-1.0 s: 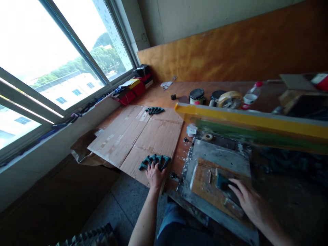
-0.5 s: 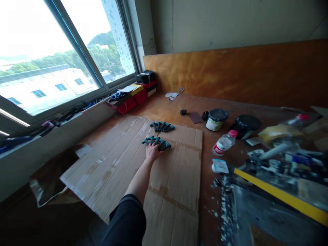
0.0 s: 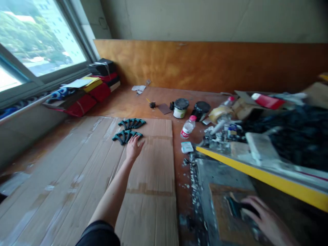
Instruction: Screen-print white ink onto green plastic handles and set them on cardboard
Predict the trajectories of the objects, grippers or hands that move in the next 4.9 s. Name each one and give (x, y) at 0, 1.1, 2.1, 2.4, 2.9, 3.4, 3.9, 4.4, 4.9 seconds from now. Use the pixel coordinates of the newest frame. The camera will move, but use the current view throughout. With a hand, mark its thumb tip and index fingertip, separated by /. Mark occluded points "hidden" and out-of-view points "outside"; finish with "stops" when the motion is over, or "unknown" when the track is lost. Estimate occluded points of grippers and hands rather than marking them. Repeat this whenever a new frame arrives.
green mesh printing screen with yellow-taped frame: (266, 171) (236, 214) outside outside outside outside outside (250, 225) (264, 236)
small squeegee: hidden (239, 191) (251, 159) (251, 159) (251, 159) (251, 159) (251, 159) outside (284, 213)
bunch of green plastic handles: (127, 137) (136, 143) stops
green plastic handle: hidden hidden hidden (243, 209) (169, 204) (163, 218) stops
left hand: (144, 141)/(141, 136) (205, 216)/(194, 200) (246, 216)/(232, 201) (269, 209)/(247, 191) (181, 213)/(179, 219) (209, 183)/(194, 168) (230, 240)/(209, 213) (209, 225)/(196, 205) (221, 233)/(199, 204)

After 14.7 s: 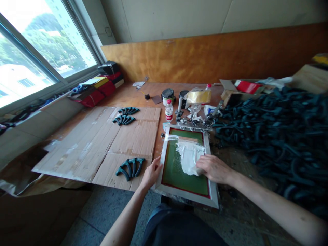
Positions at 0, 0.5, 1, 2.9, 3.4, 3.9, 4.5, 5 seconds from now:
green mesh printing screen with yellow-taped frame: (187, 163) (188, 164) (216, 114) (200, 121) (200, 121) (200, 121) (189, 163) (188, 164)
small squeegee: (199, 164) (194, 141) hidden hidden hidden hidden (193, 141) (194, 156)
bunch of green plastic handles: hidden hidden hidden (127, 157) (119, 128) (120, 131) stops
left hand: (161, 164)/(160, 158) (162, 161)/(159, 153) (154, 113)/(164, 115) (136, 162)/(130, 157) (127, 133)/(123, 130) (149, 111)/(156, 114) (163, 161)/(159, 153) (163, 161)/(162, 157)
right hand: (201, 168)/(198, 171) (194, 146)/(191, 136) (201, 157)/(206, 158) (198, 165)/(194, 163) unknown

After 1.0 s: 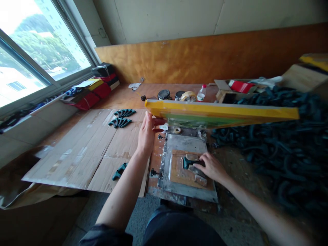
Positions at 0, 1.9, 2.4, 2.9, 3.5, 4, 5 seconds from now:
green mesh printing screen with yellow-taped frame: (210, 115) (196, 122) (196, 122) (196, 122) (186, 165) (185, 165) (198, 156)
small squeegee: hidden hidden hidden hidden (189, 142) (190, 158) (193, 126)
bunch of green plastic handles: hidden (123, 161) (115, 132) (116, 134) stops
left hand: (148, 116)/(159, 118) (132, 166)/(127, 161) (123, 136)/(119, 133) (143, 113)/(151, 117) (159, 164)/(156, 156) (160, 164)/(159, 160) (151, 140)/(158, 142)
right hand: (198, 158)/(203, 159) (195, 166)/(191, 164) unknown

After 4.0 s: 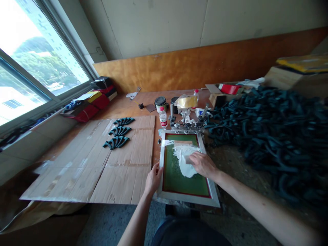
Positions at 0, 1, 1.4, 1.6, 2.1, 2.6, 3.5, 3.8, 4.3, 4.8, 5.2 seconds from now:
green mesh printing screen with yellow-taped frame: (186, 167) (194, 153) (198, 116) (198, 116) (198, 116) (197, 116) (185, 166) (185, 167) (191, 156) (185, 119) (185, 119)
small squeegee: (190, 159) (189, 128) hidden hidden hidden hidden (191, 167) (192, 172) (189, 131) stops
green plastic handle: hidden hidden (188, 161) (167, 172) (140, 169) (142, 172) stops
green plastic handle: hidden hidden hidden hidden hidden (194, 164) hidden hidden hidden (187, 162) (132, 172)
left hand: (161, 168)/(161, 164) (151, 143)/(158, 145) (167, 146)/(171, 148) (173, 169)/(180, 176) (140, 178)/(143, 173) (145, 119)/(154, 122) (160, 169)/(159, 163) (162, 169)/(159, 164) (148, 147)/(157, 149) (181, 160)/(187, 168) (139, 172)/(141, 181)
right hand: (195, 161)/(193, 163) (208, 131)/(207, 129) (193, 162)/(195, 164) (176, 173)/(178, 173) (282, 185)/(269, 180) (203, 167)/(192, 163) (194, 165)/(193, 167) (196, 168)/(192, 170) (203, 129)/(203, 124) (190, 167)/(191, 167) (248, 169)/(243, 170)

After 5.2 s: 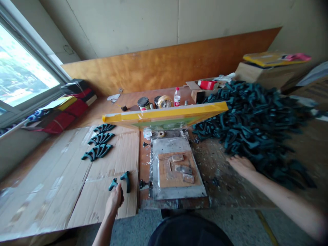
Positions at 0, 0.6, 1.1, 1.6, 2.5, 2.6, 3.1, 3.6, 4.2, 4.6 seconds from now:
green mesh printing screen with yellow-taped frame: (167, 118) (172, 116) (172, 167) (171, 167) (171, 124) (171, 117) (166, 118) (166, 118) (172, 162) (170, 167)
small squeegee: (171, 131) (171, 131) (171, 131) (179, 165) hidden hidden hidden hidden (169, 133) (170, 158)
green plastic handle: (114, 184) (118, 185) (121, 185) stops
green plastic handle: hidden (175, 165) hidden hidden (177, 164) (177, 164) (118, 187) (116, 190) (113, 193) (113, 193)
left hand: (123, 182)/(127, 191) (116, 130)/(131, 130) (144, 178)/(142, 168) (146, 178)/(144, 170) (117, 128)/(132, 131) (125, 133)/(135, 132) (129, 184)/(132, 188) unknown
right hand: (227, 160)/(224, 161) (180, 165)/(173, 163) (184, 144)/(182, 136) (181, 168)/(181, 173) (187, 144)/(192, 145) (183, 161)/(187, 161) (212, 146)/(209, 145) (211, 145)/(209, 140) unknown

